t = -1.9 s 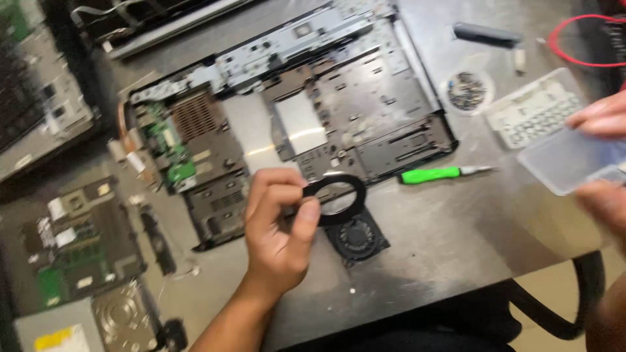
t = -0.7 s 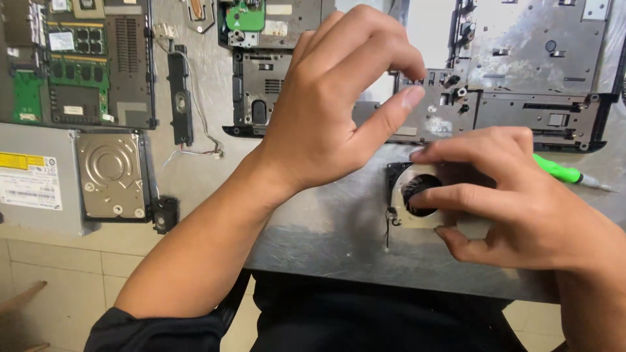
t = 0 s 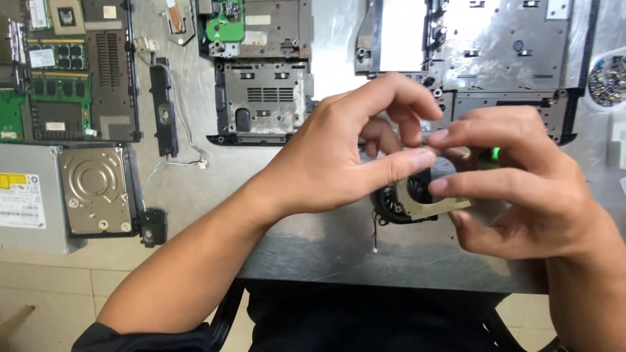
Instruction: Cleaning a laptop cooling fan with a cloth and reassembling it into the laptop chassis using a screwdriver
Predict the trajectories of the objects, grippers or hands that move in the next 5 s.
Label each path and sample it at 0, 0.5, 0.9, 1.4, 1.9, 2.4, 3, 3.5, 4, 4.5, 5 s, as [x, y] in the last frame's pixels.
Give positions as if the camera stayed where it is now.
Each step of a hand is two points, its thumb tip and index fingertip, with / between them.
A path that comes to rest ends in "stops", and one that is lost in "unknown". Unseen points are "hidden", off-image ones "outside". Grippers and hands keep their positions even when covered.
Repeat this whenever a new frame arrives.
metal fan cover plate: [432, 183] [438, 134] [434, 144] [443, 148] [450, 173] [405, 196] [409, 198] [407, 195] [405, 194] [405, 193] [431, 184]
black laptop cooling fan: [403, 198] [403, 198] [403, 198] [403, 198] [403, 198] [403, 198] [406, 200] [406, 198] [404, 197] [403, 195] [427, 185]
left hand: [427, 160]/[431, 122] [426, 143]/[422, 90] [422, 135]/[419, 89] [436, 155]/[435, 121] [433, 155]/[427, 120] [370, 87]/[357, 55] [369, 85]/[356, 56] [370, 82]/[358, 56] [369, 83]/[356, 55] [372, 82]/[359, 56] [396, 104]/[387, 69]
right hand: [451, 211]/[436, 184] [431, 195]/[456, 135] [457, 163]/[512, 108] [430, 217]/[448, 142] [434, 224]/[464, 152] [397, 229]/[386, 182] [399, 240]/[399, 177] [393, 235]/[411, 177] [392, 230]/[411, 180] [390, 233]/[413, 179] [412, 221]/[439, 172]

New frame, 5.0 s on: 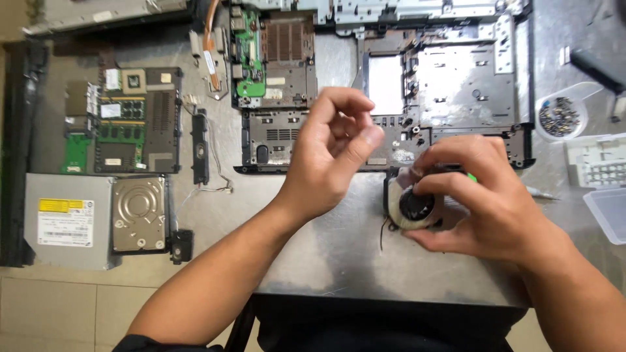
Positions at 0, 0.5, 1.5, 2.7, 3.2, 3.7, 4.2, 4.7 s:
metal fan cover plate: [415, 198] [425, 162] [401, 140] [409, 172] [413, 176] [413, 176] [416, 177] [414, 200]
black laptop cooling fan: [415, 202] [425, 170] [402, 146] [410, 175] [416, 178] [414, 178] [418, 181] [415, 204]
green screwdriver: [473, 178] [473, 178] [528, 182] [584, 83] [613, 76] [540, 112] [613, 69] outside
small round tub of screws: [560, 116] [560, 116] [560, 116] [560, 116] [560, 116] [509, 139] [563, 106] [563, 106]
left hand: [377, 135]/[370, 112] [402, 165]/[415, 148] [410, 191]/[395, 105] [402, 208]/[400, 139] [411, 209]/[407, 143] [409, 209]/[408, 145] [411, 213]/[412, 146] [404, 233]/[414, 174]
right hand: [403, 230]/[420, 188] [455, 207]/[508, 166] [542, 206]/[547, 192] [594, 110]/[596, 75] [618, 96]/[619, 84] [554, 125]/[547, 106] [621, 94]/[624, 78] outside

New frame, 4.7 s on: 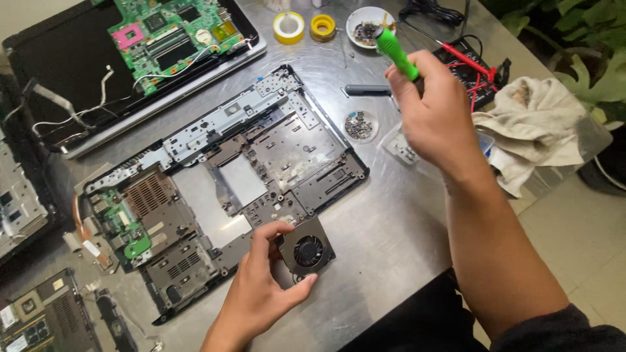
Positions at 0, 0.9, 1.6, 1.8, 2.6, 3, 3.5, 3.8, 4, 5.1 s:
metal fan cover plate: [307, 248] [338, 252] [343, 250] [341, 246] [324, 251] stops
black laptop cooling fan: [308, 251] [339, 255] [343, 253] [341, 249] [325, 253] stops
green screwdriver: [401, 59] [461, 66] [456, 79] [466, 92] [310, 174] [309, 185] [316, 186] [315, 192] [314, 194] [315, 199]
left hand: [312, 280]/[291, 231] [342, 275]/[319, 225] [346, 274]/[321, 220] [344, 273]/[319, 218] [287, 250]/[273, 233] [280, 243]/[275, 240] [276, 237]/[273, 237] [283, 241]/[276, 241] stops
right hand: [392, 72]/[393, 82] [442, 80]/[448, 71] [438, 89]/[447, 79] [446, 98]/[448, 96] [304, 178]/[302, 170] [305, 191]/[304, 182] [310, 196]/[308, 184] [308, 205]/[307, 192] [306, 209]/[305, 197] [307, 214]/[304, 201]

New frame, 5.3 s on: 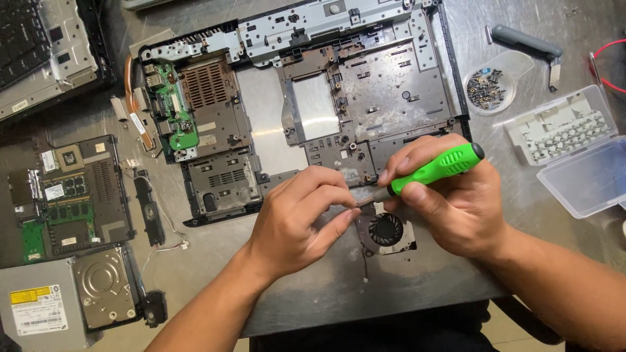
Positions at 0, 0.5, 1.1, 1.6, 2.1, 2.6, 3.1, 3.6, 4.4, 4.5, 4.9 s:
metal fan cover plate: [385, 228] [385, 228] [385, 228] [392, 223] [391, 225] [390, 226] [387, 233] [358, 190] [325, 160] [334, 168] [334, 162]
black laptop cooling fan: [385, 230] [385, 230] [385, 230] [390, 226] [390, 229] [389, 229] [387, 234] [358, 192] [325, 162] [335, 171] [333, 165]
green screwdriver: [425, 173] [423, 181] [415, 198] [481, 208] [464, 210] [456, 206] [437, 207] [470, 93] [459, 66] [465, 59] [423, 82]
left hand: [357, 208]/[349, 202] [355, 207]/[347, 203] [367, 222]/[354, 199] [382, 241]/[384, 214] [382, 248]/[381, 215] [380, 250]/[378, 216] [374, 263]/[377, 227] [354, 235]/[343, 189] [327, 200]/[319, 125] [334, 206]/[331, 136] [332, 200]/[328, 126]
right hand: [408, 188]/[407, 170] [407, 195]/[404, 174] [397, 213]/[402, 173] [462, 211]/[491, 188] [440, 210]/[461, 189] [435, 207]/[455, 187] [424, 214]/[445, 184] [480, 86]/[488, 60] [469, 55]/[462, 53] [474, 49]/[469, 49] [426, 74]/[429, 69]

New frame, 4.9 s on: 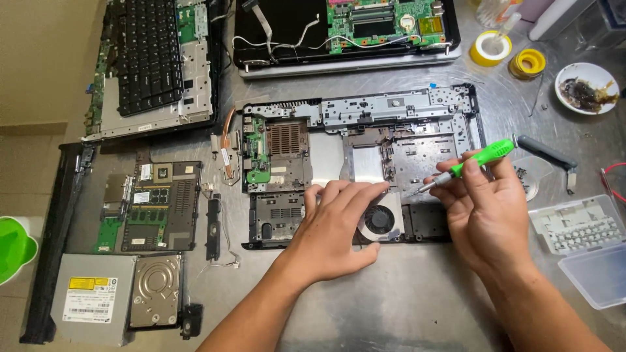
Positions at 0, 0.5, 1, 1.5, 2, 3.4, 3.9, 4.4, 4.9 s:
metal fan cover plate: [380, 216] [376, 216] [375, 214] [380, 210] [382, 211] [382, 215] [380, 213] [389, 225] [406, 284]
black laptop cooling fan: [379, 219] [376, 218] [375, 215] [382, 213] [384, 214] [382, 218] [380, 216] [387, 226] [404, 286]
green screwdriver: [465, 167] [439, 185] [443, 190] [461, 229] [451, 229] [444, 212] [470, 179] [491, 167] [509, 163]
left hand: [377, 248]/[385, 187] [373, 200]/[369, 195] [366, 196]/[366, 194] [390, 222]/[380, 214] [390, 224]/[382, 215] [383, 216]/[378, 209] [391, 239]/[377, 184] [393, 256]/[396, 198] [403, 320]/[432, 256]
right hand: [468, 162]/[471, 159] [440, 189]/[451, 176] [441, 195]/[453, 179] [444, 231]/[471, 213] [431, 234]/[456, 213] [420, 219]/[434, 201] [460, 176]/[465, 172] [485, 161]/[486, 162] [505, 153]/[508, 153]

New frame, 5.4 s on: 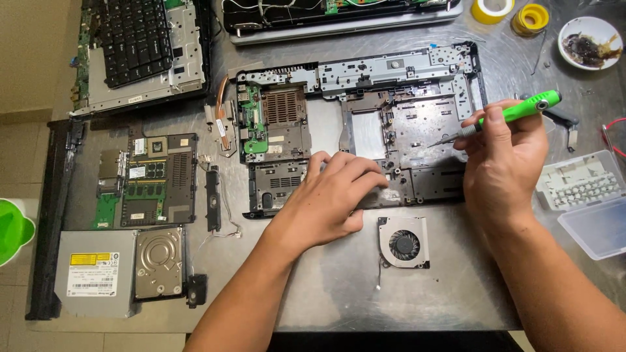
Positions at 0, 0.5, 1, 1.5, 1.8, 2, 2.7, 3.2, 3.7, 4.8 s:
green screwdriver: [499, 117] [497, 118] [552, 118] [474, 183] [459, 183] [460, 183] [454, 190] [447, 202] [451, 197] [454, 194]
left hand: [355, 212]/[383, 182] [356, 209]/[385, 185] [394, 272]/[410, 227] [403, 250]/[397, 225] [396, 243]/[400, 214] [397, 242]/[401, 214] [398, 246]/[400, 215] [396, 248]/[400, 216] [397, 246]/[400, 216] [398, 222]/[401, 215]
right hand: [494, 107]/[499, 111] [490, 111]/[491, 112] [536, 114]/[537, 108] [458, 193]/[468, 162] [443, 197]/[453, 170] [442, 198]/[455, 171] [435, 205]/[445, 175] [428, 214]/[441, 179] [431, 210]/[447, 176] [434, 206]/[448, 177]

